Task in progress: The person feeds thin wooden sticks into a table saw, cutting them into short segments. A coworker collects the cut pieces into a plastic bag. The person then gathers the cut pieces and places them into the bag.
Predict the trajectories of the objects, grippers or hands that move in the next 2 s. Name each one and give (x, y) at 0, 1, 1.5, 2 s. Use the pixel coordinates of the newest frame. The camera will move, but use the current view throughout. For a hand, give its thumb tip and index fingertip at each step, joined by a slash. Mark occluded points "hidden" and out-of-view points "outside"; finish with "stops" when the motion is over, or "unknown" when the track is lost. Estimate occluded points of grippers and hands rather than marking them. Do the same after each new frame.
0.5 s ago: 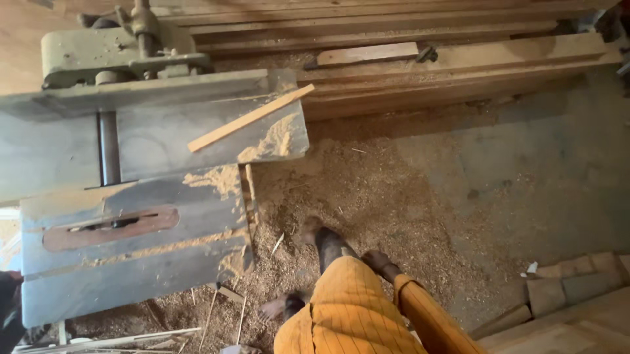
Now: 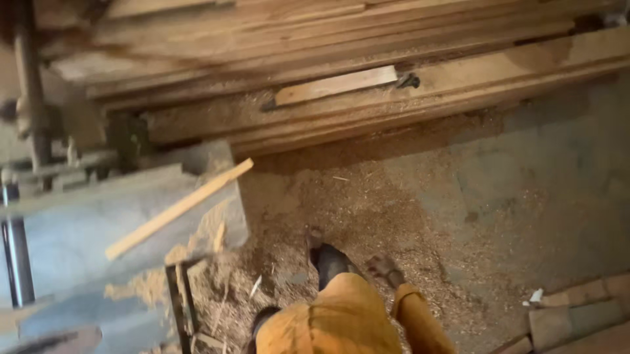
left hand: (264, 303)/(268, 310) (314, 202)/(315, 205) (384, 164)/(379, 167) (431, 108)/(409, 110)
right hand: (364, 257)/(363, 258) outside outside unknown

